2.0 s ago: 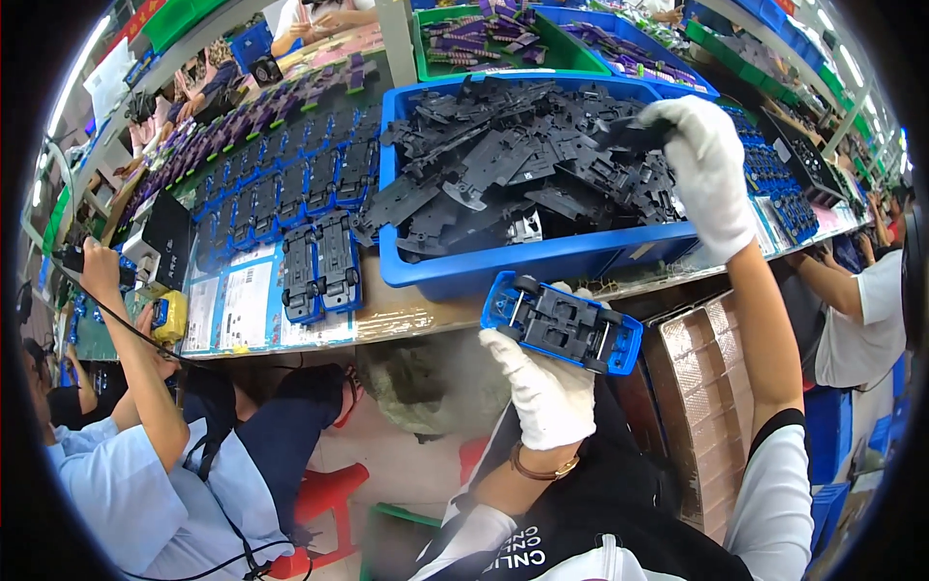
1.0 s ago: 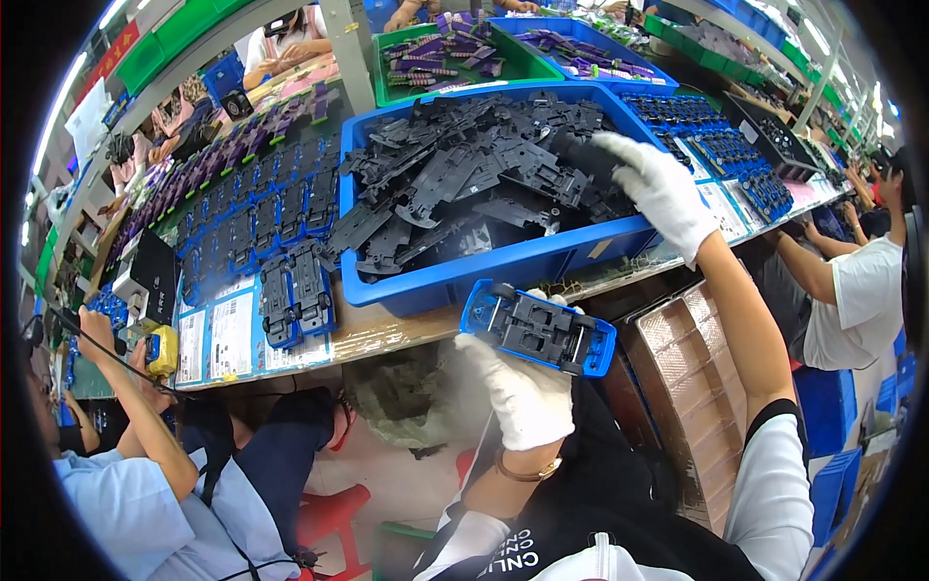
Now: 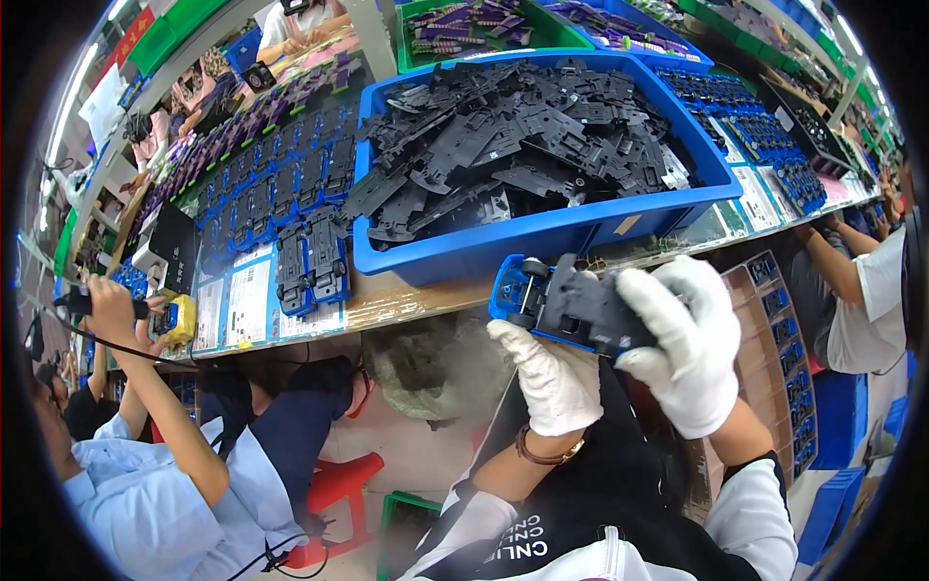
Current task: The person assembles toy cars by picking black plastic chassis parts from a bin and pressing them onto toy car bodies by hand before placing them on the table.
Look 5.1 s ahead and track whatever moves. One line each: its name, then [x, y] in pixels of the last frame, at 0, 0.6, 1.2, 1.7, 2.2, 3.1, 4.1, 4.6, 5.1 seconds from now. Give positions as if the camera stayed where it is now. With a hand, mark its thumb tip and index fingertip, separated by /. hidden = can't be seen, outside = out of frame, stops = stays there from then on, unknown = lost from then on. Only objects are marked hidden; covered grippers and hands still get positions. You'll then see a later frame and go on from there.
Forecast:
blue toy car body: [559, 304] [564, 306] [571, 318] [567, 316] [304, 321] [297, 267] stops
black plastic chassis plate: [598, 308] [572, 306] [576, 320] [572, 318] [301, 320] [297, 267] stops
blue toy car body: hidden hidden hidden hidden hidden [792, 197] [592, 278] [555, 292] [578, 291]
black plastic chassis plate: hidden hidden hidden hidden hidden hidden [650, 170] [681, 132] [591, 288]
left hand: [480, 331]/[536, 267] [553, 311]/[552, 270] [555, 309]/[546, 282] [557, 297]/[558, 276] [291, 318]/[286, 303] [228, 271]/[220, 260] [505, 312]/[543, 244] [461, 329]/[529, 246] [503, 345]/[563, 255]
right hand: [631, 340]/[632, 271] [605, 339]/[604, 285] [610, 365]/[613, 297] [618, 360]/[619, 298] [671, 356]/[667, 323] [795, 214]/[799, 213] [657, 163]/[677, 162] [703, 145]/[701, 120] [598, 344]/[583, 262]

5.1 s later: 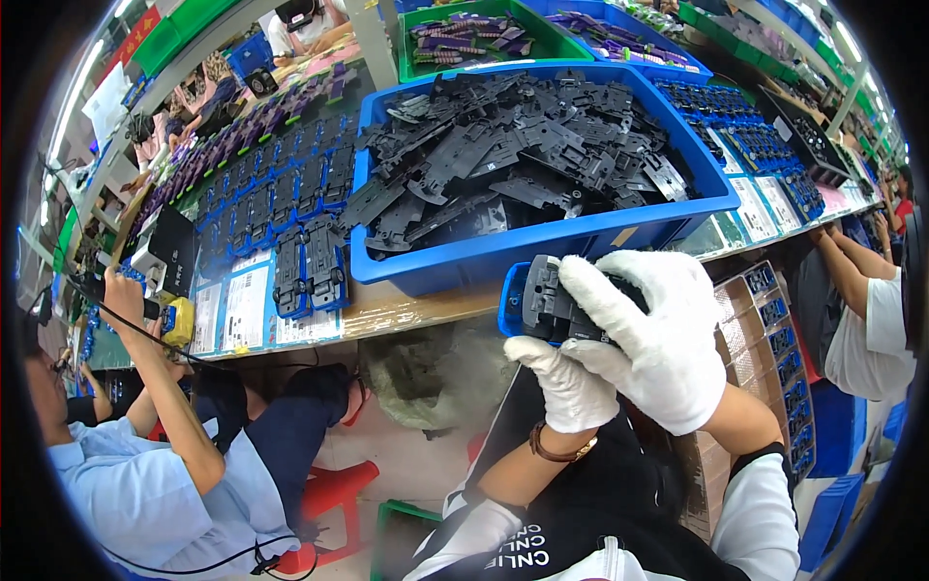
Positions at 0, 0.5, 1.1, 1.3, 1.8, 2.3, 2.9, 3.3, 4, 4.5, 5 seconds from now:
blue toy car body: [569, 304] [560, 302] [557, 312] [559, 318] [477, 312] [234, 296] [245, 294] [259, 292] stops
black plastic chassis plate: [581, 301] [566, 303] [555, 313] [558, 319] [471, 317] [234, 296] [245, 294] [259, 292] stops
blue toy car body: hidden hidden hidden hidden hidden [801, 195] [791, 199] [802, 204] [597, 282] [568, 291] [598, 295]
black plastic chassis plate: hidden hidden hidden hidden hidden hidden hidden hidden [606, 137] [662, 114] [599, 292]
left hand: [493, 357]/[556, 267] [558, 310]/[559, 260] [565, 314]/[538, 262] [573, 319]/[540, 263] [459, 324]/[451, 286] [231, 302]/[228, 287] [206, 311]/[197, 297] [589, 310]/[578, 268] [514, 313]/[520, 265] [510, 302]/[529, 260] [507, 340]/[550, 251]
right hand: [589, 356]/[573, 275] [585, 336]/[578, 277] [621, 335]/[609, 286] [631, 329]/[615, 288] [608, 370]/[619, 281] [756, 247]/[757, 232] [797, 220]/[804, 215] [802, 216]/[804, 218] [611, 152]/[608, 118] [691, 155]/[683, 111] [643, 341]/[634, 280]

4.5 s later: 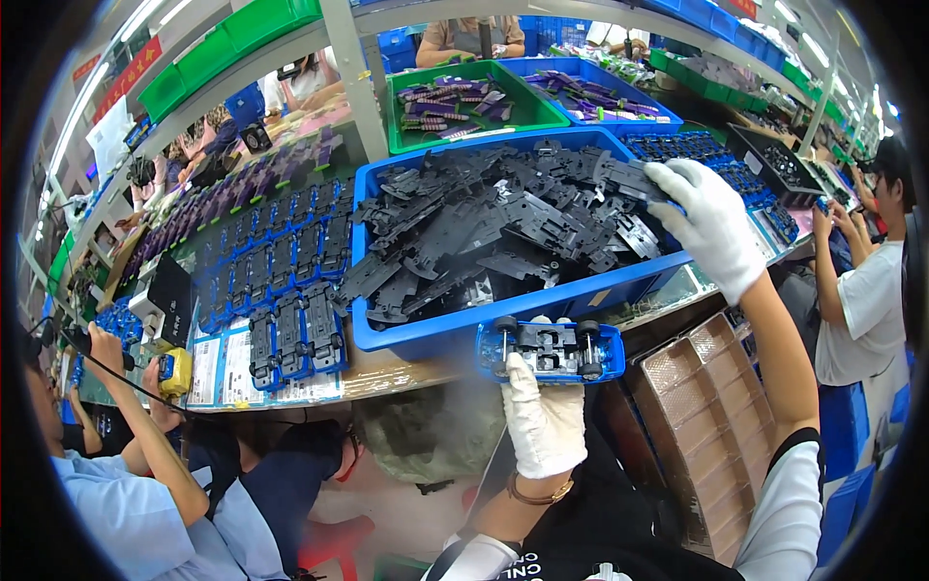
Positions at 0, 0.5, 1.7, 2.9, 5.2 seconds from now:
blue toy car body: [550, 352] [573, 353] [543, 362] [203, 362] [252, 359]
black plastic chassis plate: [633, 180] [580, 350] [546, 361] [201, 362] [252, 359]
left hand: [502, 362]/[517, 323] [500, 394]/[536, 315] [551, 348]/[531, 319] [203, 357]/[198, 348] [576, 336]/[617, 319]
right hand: [660, 215]/[652, 176] [622, 387]/[608, 337] [610, 368]/[595, 334] [740, 250]/[741, 237] [684, 306]/[690, 300]

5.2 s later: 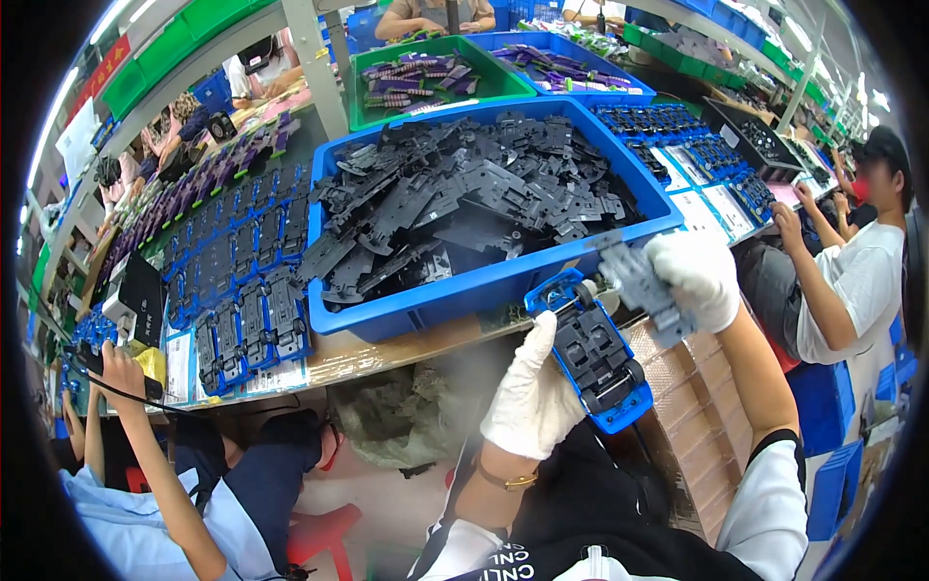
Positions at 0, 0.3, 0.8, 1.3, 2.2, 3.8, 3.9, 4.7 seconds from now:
blue toy car body: [589, 352] [599, 354] [602, 341] [604, 345] [570, 339] [538, 354] [534, 345] [185, 368]
black plastic chassis plate: [643, 290] [647, 328] [622, 310] [629, 257] [574, 340] [539, 357] [536, 347] [185, 368]
left hand: [538, 313]/[584, 293] [565, 318]/[598, 294] [547, 310]/[586, 289] [521, 320]/[583, 292] [573, 326]/[546, 290] [533, 341]/[503, 313] [525, 336]/[496, 307] [172, 376]/[169, 362]
right hand: [657, 278]/[664, 272] [661, 316]/[658, 300] [651, 344]/[641, 300] [652, 311]/[645, 263] [625, 373]/[629, 308] [589, 381]/[582, 327] [583, 376]/[574, 327] [680, 308]/[675, 293]

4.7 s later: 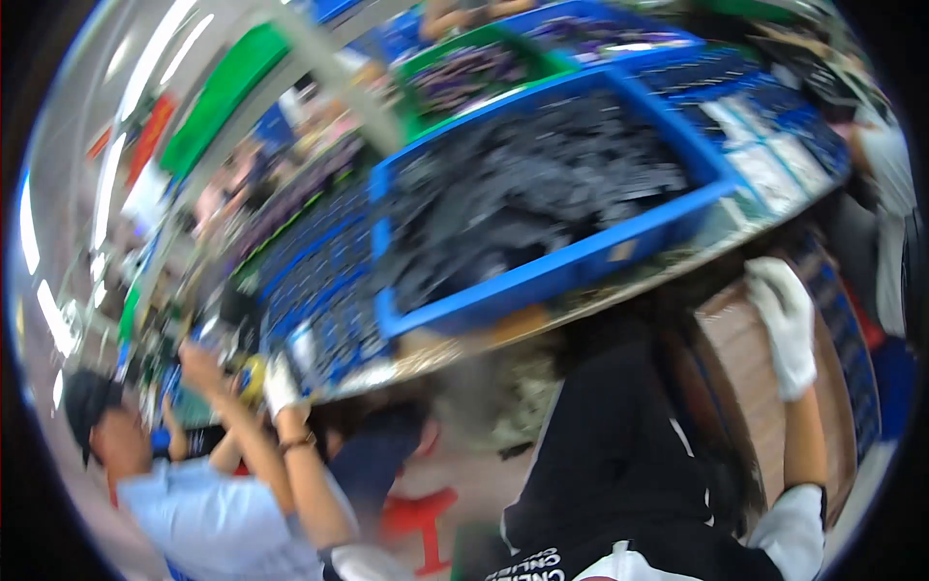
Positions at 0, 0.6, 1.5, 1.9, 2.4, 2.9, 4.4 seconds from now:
blue toy car body: [298, 356] [295, 345] [317, 341] stops
black plastic chassis plate: [298, 356] [295, 345] [317, 341] stops
blue toy car body: hidden [728, 129] [589, 300] [560, 325] [551, 320] [556, 323] [538, 345]
black plastic chassis plate: hidden hidden hidden [590, 172] [674, 180] [552, 321] [542, 348]
left hand: [286, 363]/[283, 352] [283, 339]/[277, 336] [528, 310]/[572, 262] [497, 336]/[541, 291] [483, 344]/[537, 283] [495, 351]/[557, 291] [551, 350]/[521, 320]
right hand: [760, 290]/[755, 273] [734, 161]/[734, 151] [676, 293]/[665, 258] [576, 174]/[591, 155] [674, 203]/[654, 164] [595, 362]/[555, 322] [601, 380]/[615, 307]

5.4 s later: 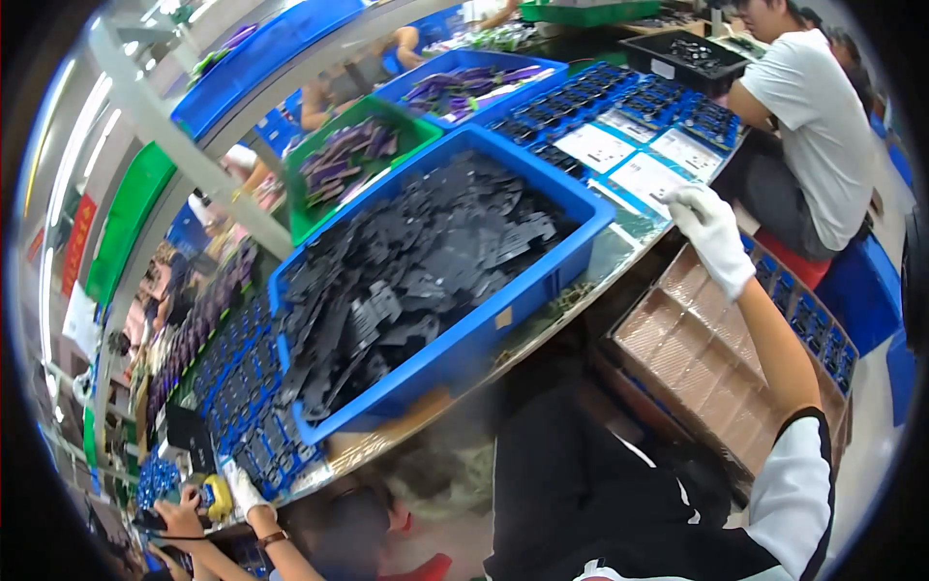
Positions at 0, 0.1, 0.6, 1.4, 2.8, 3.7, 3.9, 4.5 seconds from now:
blue toy car body: [238, 468] [242, 454] [245, 455] [253, 456] stops
black plastic chassis plate: [238, 468] [242, 454] [245, 455] [253, 456] stops
blue toy car body: [627, 126] [627, 126] [635, 122] [474, 371] [412, 415] [371, 434] [396, 425] [386, 446]
black plastic chassis plate: hidden hidden hidden hidden [492, 197] [446, 399] [434, 412] [435, 429]
left hand: [239, 469]/[230, 459] [247, 453]/[240, 445] [238, 478]/[230, 470] [453, 389]/[473, 342] [382, 450]/[410, 379] [429, 407]/[435, 369] [406, 417]/[406, 378] [409, 436]/[401, 398]
right hand: [682, 215]/[677, 204] [684, 180]/[684, 168] [665, 130]/[669, 127] [556, 303]/[549, 271] [502, 196]/[488, 173] [483, 421]/[440, 398] [498, 415]/[472, 355] [482, 446]/[469, 381]

